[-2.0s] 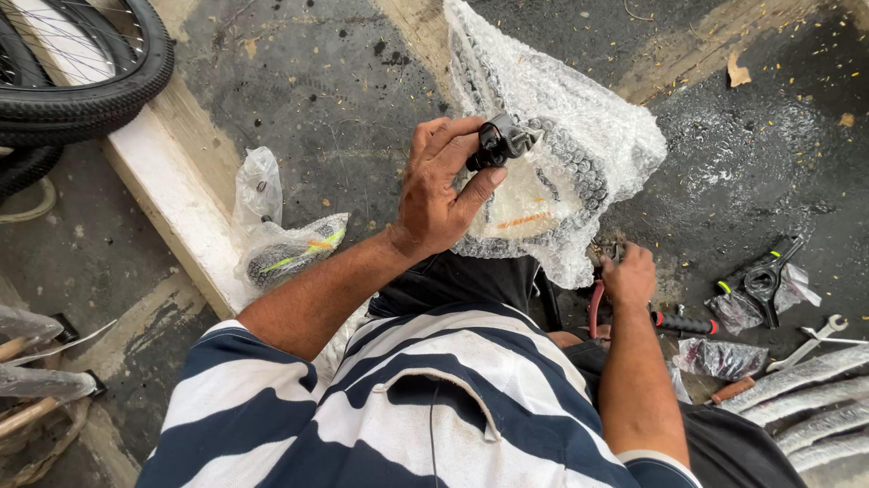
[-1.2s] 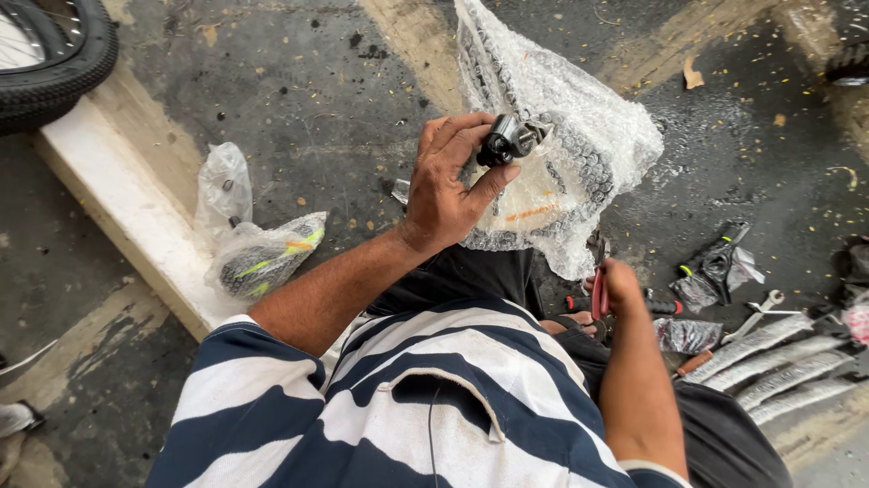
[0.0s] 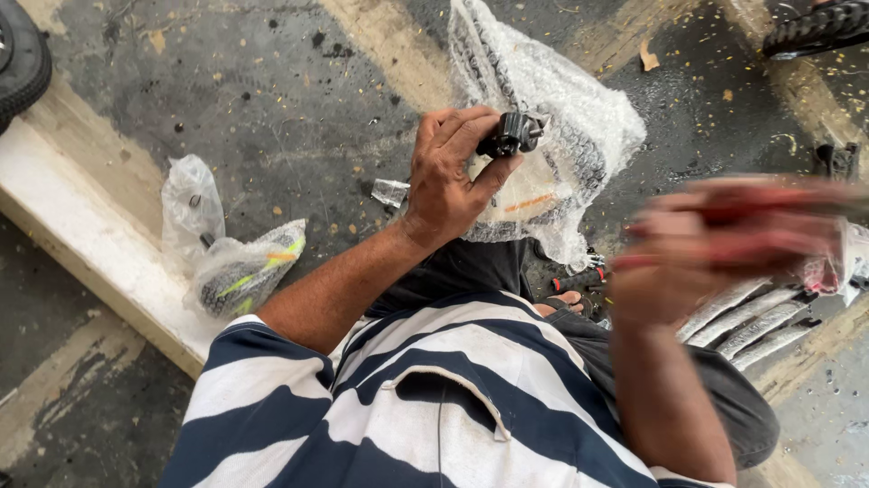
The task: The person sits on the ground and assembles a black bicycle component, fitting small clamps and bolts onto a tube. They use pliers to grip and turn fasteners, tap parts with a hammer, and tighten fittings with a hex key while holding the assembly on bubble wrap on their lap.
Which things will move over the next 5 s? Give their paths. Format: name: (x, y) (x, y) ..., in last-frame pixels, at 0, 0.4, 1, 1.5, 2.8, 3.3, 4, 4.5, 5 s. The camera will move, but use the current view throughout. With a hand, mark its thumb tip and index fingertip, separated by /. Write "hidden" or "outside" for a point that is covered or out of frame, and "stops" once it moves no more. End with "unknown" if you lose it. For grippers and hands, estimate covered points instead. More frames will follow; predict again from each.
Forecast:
bubble-wrapped bicycle saddle: (540, 133) (529, 136) (530, 158) (551, 149) (551, 142) (528, 147) (324, 78) (278, 119) (407, 119)
black saddle clamp: (512, 134) (515, 134) (539, 146) (526, 142) (501, 138) (547, 154) (600, 207) (553, 230) (545, 209)
red-handled pliers: (760, 224) (601, 119) (556, 97) (744, 186) (580, 227) (570, 115) (646, 203) (580, 231) (569, 211)
left hand: (516, 161)/(500, 121) (518, 163)/(504, 123) (523, 167)/(524, 144) (514, 163)/(513, 138) (493, 160)/(494, 135) (511, 171)/(514, 147) (306, 94)/(310, 88) (326, 149)/(305, 147) (458, 64)/(464, 34)
right hand: (623, 207)/(701, 157) (544, 164)/(598, 103) (555, 146)/(570, 84) (641, 183)/(720, 150) (571, 251)/(609, 193) (572, 163)/(593, 100) (614, 216)/(629, 187) (564, 229)/(570, 221) (556, 208)/(557, 200)

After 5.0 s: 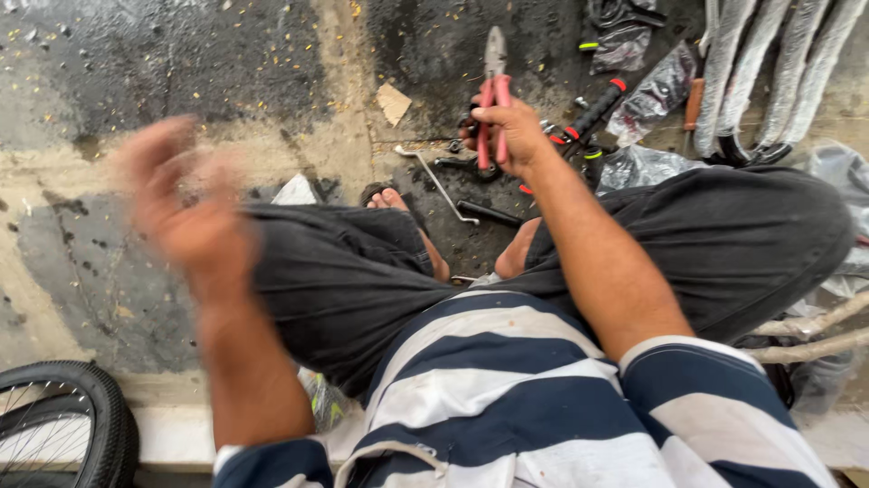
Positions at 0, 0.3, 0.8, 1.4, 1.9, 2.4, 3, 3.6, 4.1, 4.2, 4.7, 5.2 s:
black saddle clamp: (472, 119) (465, 117) (429, 112) (537, 8) outside outside outside outside (627, 60) (619, 76) (478, 80) (491, 93)
red-handled pliers: (494, 98) (493, 98) (530, 133) (545, 129) stops
wooden-handled hammer: hidden hidden hidden hidden outside outside outside (435, 486) (480, 422) (493, 402) (633, 200) (513, 75)
left hand: (238, 171)/(208, 153) (483, 132)/(482, 97) (445, 113)/(431, 92) (561, 25)/outside (648, 9)/outside (706, 4)/outside outside outside (641, 89)/(665, 48) (635, 100)/(652, 57) (497, 88)/(484, 60) (506, 101)/(494, 73)
right hand: (478, 112)/(476, 96) (474, 112)/(475, 97) (497, 159)/(542, 140) (498, 215)/(538, 201) (535, 365)/(554, 381) (423, 456)/(425, 485) (418, 455)/(412, 476) (403, 438)/(430, 447) (539, 444)/(556, 451) (553, 459)/(570, 466) (601, 213)/(607, 217) (525, 123)/(529, 131)

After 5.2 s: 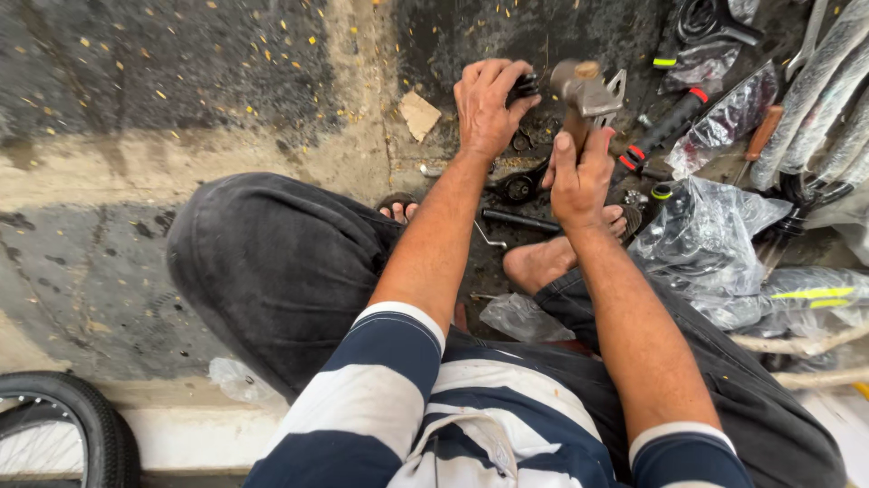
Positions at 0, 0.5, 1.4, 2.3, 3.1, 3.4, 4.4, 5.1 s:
bubble-wrapped bicycle saddle: (313, 304) (313, 304) (313, 304) (313, 304) (313, 304) (313, 304) (313, 304) (321, 229)
black saddle clamp: (521, 88) (526, 88) (525, 89) (608, 15) (679, 34) (660, 16) (571, 115) (626, 91)
wooden-handled hammer: (581, 115) (588, 131) (603, 111) (552, 167) stops
left hand: (538, 98)/(529, 66) (539, 102)/(530, 69) (539, 104)/(531, 65) (593, 37)/outside (250, 225)/(247, 227) (296, 249)/(285, 246) (235, 223)/(216, 219) (314, 237)/(290, 227)
right hand: (565, 138)/(565, 142) (558, 147)/(560, 138) (575, 133)/(581, 125) (597, 45)/outside (662, 64)/(675, 34) (658, 62)/(666, 33) (561, 142)/(592, 102) (584, 121)/(615, 79)

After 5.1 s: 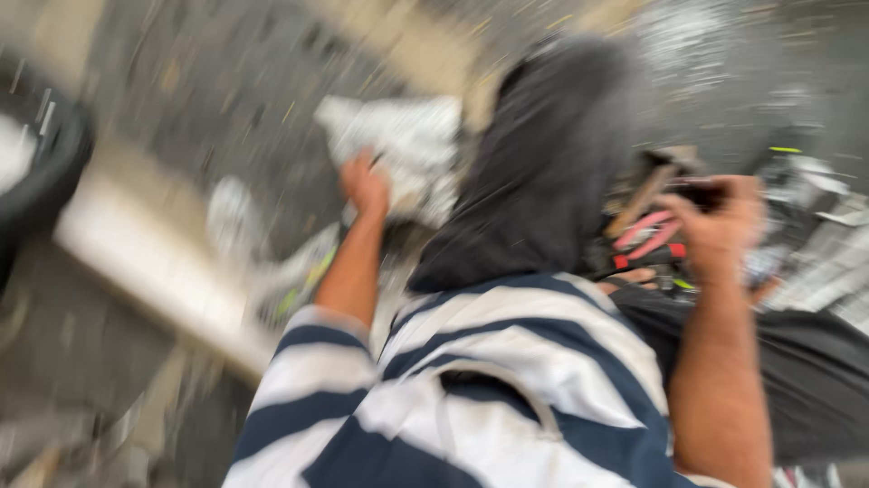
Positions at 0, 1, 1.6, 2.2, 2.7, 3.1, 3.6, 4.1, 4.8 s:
bubble-wrapped bicycle saddle: (401, 152) (618, 106) (621, 139) (605, 140) (600, 146) (605, 142) (579, 160) (581, 162) (587, 162)
black saddle clamp: (702, 197) (686, 167) (727, 182) (672, 129) (661, 132) (666, 132) (627, 114) (623, 102) (633, 135)
left hand: (376, 161)/(367, 139) (486, 47)/(499, 26) (608, 101)/(606, 83) (607, 103)/(634, 79) (614, 106)/(665, 52) (616, 121)/(652, 97) (584, 94)/(625, 76) (585, 82)/(613, 71) (591, 115)/(625, 107)
right hand: (661, 201)/(698, 187) (661, 170)/(695, 145) (684, 205)/(745, 165) (628, 151)/(680, 103) (626, 155)/(672, 109) (633, 158)/(668, 115) (602, 141)/(638, 97) (606, 135)/(632, 88) (621, 158)/(651, 114)

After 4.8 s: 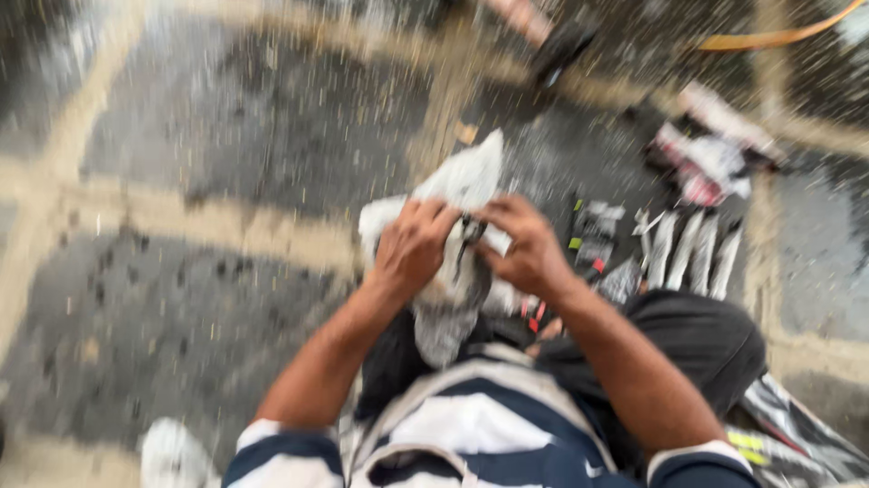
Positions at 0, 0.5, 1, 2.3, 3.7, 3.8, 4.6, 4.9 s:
black saddle clamp: (472, 228) (477, 224) (447, 210) (461, 217) (442, 219) (443, 219) (457, 216) (452, 212)
left hand: (441, 228)/(457, 215) (447, 226)/(460, 212) (421, 214)/(433, 196) (422, 223)/(434, 201) (422, 218)/(434, 197) (425, 218)/(434, 196) (436, 229)/(441, 169) (449, 248)/(451, 184)
right hand: (476, 245)/(474, 212) (478, 244)/(478, 211) (451, 229)/(446, 198) (448, 237)/(461, 206) (463, 221)/(459, 208) (464, 221)/(460, 209) (457, 235)/(466, 195) (457, 232)/(462, 196)

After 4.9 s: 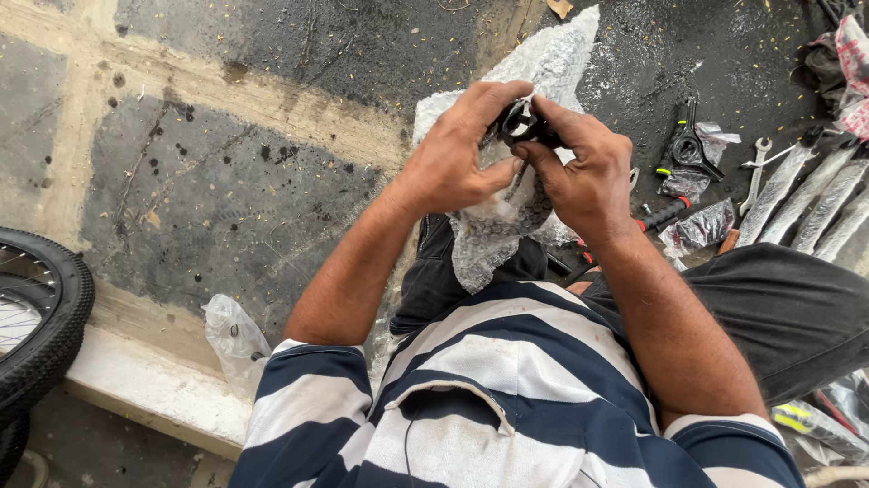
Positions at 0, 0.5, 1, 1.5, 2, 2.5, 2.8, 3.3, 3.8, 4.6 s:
bubble-wrapped bicycle saddle: (505, 156) (494, 173) (496, 179) (501, 149) (516, 151) (525, 156) (523, 154) (523, 155) (522, 153) (513, 157)
black saddle clamp: (521, 122) (517, 126) (445, 103) (478, 138) (536, 119) (536, 120) (531, 116) (534, 115) (527, 118) (525, 118)
black seat post tube: (558, 266) (558, 266) (558, 266) (578, 214) (631, 75) (521, 109) (525, 106) (532, 109) stops
left hand: (510, 165)/(528, 85) (510, 146)/(514, 98) (450, 124)/(442, 74) (488, 155)/(472, 98) (539, 140)/(530, 79) (545, 135)/(545, 73) (530, 142)/(543, 80) (532, 131)/(545, 77) (519, 135)/(547, 81) (554, 142)/(559, 82)
right hand: (523, 147)/(537, 101) (510, 148)/(530, 107) (607, 158)/(615, 152) (507, 238)/(507, 225) (656, 104)/(754, 47) (562, 123)/(611, 71) (561, 121)/(607, 67) (548, 122)/(580, 85) (552, 116)/(590, 66) (552, 114)/(591, 60)

